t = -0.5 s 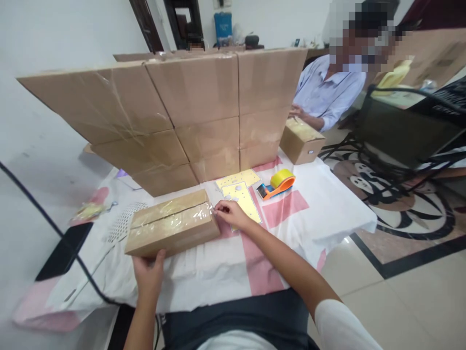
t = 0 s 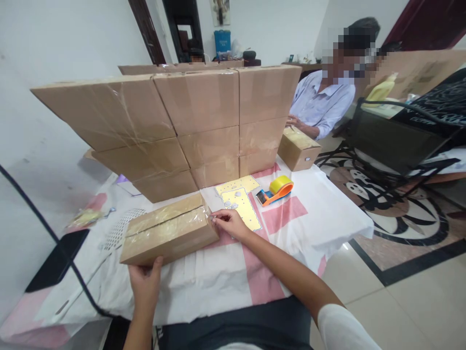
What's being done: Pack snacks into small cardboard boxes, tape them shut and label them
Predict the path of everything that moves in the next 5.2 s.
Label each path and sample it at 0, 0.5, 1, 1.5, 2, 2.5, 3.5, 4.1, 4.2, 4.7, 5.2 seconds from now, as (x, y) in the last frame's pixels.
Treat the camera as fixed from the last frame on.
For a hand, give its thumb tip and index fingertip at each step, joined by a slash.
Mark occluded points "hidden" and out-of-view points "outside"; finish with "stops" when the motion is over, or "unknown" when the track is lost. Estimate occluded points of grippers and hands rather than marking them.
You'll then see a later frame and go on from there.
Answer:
small taped cardboard box: (170, 231) (170, 231) (169, 231) (166, 232) (166, 233) (164, 232) (207, 215) (335, 197) (330, 191) (308, 159) (308, 159)
small cartoon sticker: (212, 217) (211, 216) (213, 215) (210, 216) (210, 218) hidden hidden hidden hidden (318, 175) (318, 175)
left hand: (162, 254)/(143, 249) (164, 253)/(141, 246) (164, 251)/(141, 242) (161, 252)/(140, 243) (163, 253)/(141, 242) (161, 251)/(142, 244) (163, 257)/(165, 248) (173, 255)/(172, 248) (173, 255)/(173, 248) (175, 254)/(175, 246) (123, 210)/(124, 206)
right hand: (211, 221)/(209, 218) (210, 219)/(210, 218) (211, 217)/(212, 218) (209, 221)/(209, 219) (209, 222)/(209, 219) (209, 226)/(208, 204) (242, 246)/(257, 201) (337, 214)/(393, 212) (330, 206)/(380, 201) (305, 192)/(325, 183) (307, 193)/(314, 189)

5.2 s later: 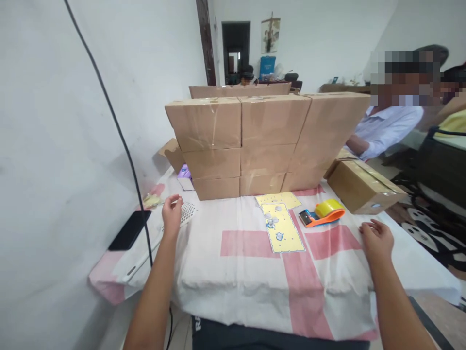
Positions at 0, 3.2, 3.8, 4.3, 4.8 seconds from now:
small cardboard box with notched flaps: (172, 154) (157, 139) (144, 194) (206, 290) hidden
purple and white packet: (185, 176) (180, 170) (146, 237) outside outside
left hand: (183, 202)/(182, 199) (184, 160)/(174, 154) (161, 215)/(147, 202) (167, 345)/(183, 291) outside/(197, 263)
right hand: (362, 224)/(371, 222) (198, 275)/(210, 271) (210, 266)/(216, 273) (274, 257)/(275, 221) unknown

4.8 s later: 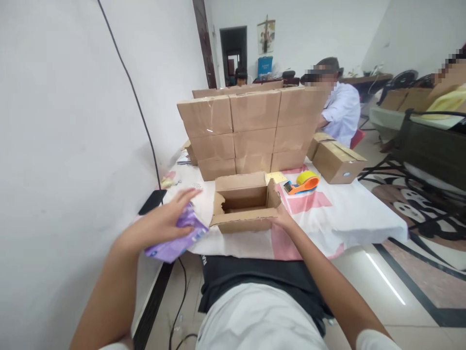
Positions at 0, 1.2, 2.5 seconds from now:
small cardboard box with notched flaps: hidden (237, 204) (244, 182)
purple and white packet: (177, 236) (248, 191) (193, 198)
left hand: (194, 228)/(202, 192) (247, 200)/(252, 177) (195, 195)/(185, 185)

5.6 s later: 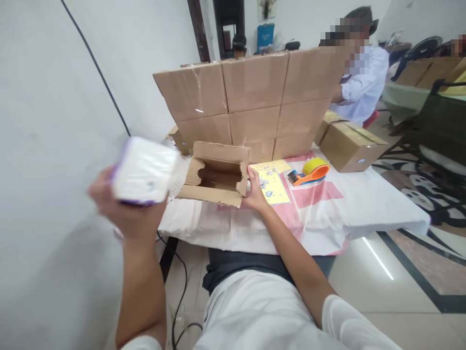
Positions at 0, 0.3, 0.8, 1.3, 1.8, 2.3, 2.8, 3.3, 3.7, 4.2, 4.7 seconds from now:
small cardboard box with notched flaps: (217, 177) (218, 181) (221, 179) (222, 176) (221, 176) (228, 179) (228, 194) (228, 192) (213, 184) (208, 184) (225, 190)
purple and white packet: (144, 172) (219, 174) (226, 176) (234, 178) (234, 178) (234, 178) hidden hidden hidden hidden hidden
left hand: (169, 189)/(114, 164) (219, 182)/(232, 174) (215, 186)/(220, 171) (234, 189)/(237, 186) (247, 189)/(235, 195) (205, 193)/(194, 181) (203, 191)/(192, 176) (230, 200)/(226, 182) (199, 191)/(193, 179) (190, 194)/(186, 181) (228, 197)/(225, 183)
right hand: (233, 196)/(248, 165) (231, 200)/(242, 170) (232, 198)/(246, 168) (234, 195)/(249, 165) (238, 194)/(243, 170) (249, 191)/(254, 167) (258, 183)/(257, 160) (248, 202)/(254, 167) (244, 191)/(256, 164) (241, 190)/(239, 172) (274, 190)/(271, 187)

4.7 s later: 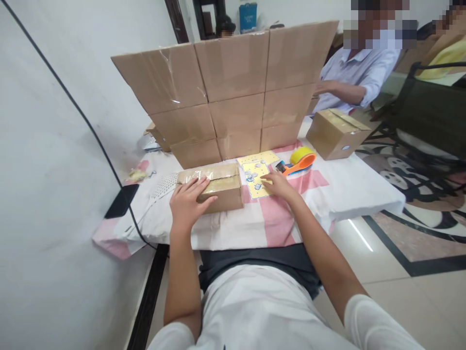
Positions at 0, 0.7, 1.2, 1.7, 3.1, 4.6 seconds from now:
orange tape dispenser with yellow tape: (297, 161) (297, 161) (297, 161) (297, 161) (297, 161) (283, 176)
small blue cartoon sticker: hidden (250, 183) (243, 186) (238, 189) hidden hidden
left hand: (215, 194)/(211, 180) (213, 196)/(209, 181) (213, 195)/(208, 182) (211, 196)/(209, 183) (207, 193)/(204, 183) (257, 191)/(256, 180)
right hand: (263, 183)/(260, 180) (252, 182)/(250, 182) (244, 187)/(242, 187) (240, 188)/(238, 191) (253, 183)/(256, 171) (288, 161)/(282, 169)

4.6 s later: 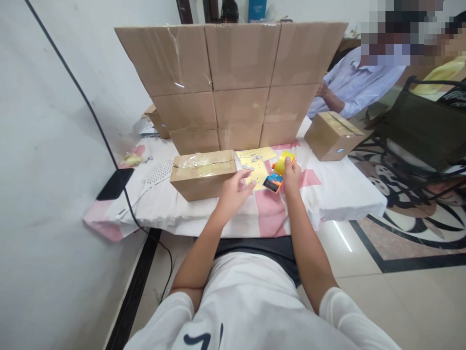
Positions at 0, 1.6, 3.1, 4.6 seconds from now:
small cardboard box with notched flaps: (205, 174) (376, 176) (325, 133) (325, 133)
left hand: (255, 183)/(255, 173) (228, 171)/(226, 160) (218, 175)/(225, 176) unknown
right hand: (286, 157)/(280, 164) (372, 194)/(443, 186) unknown

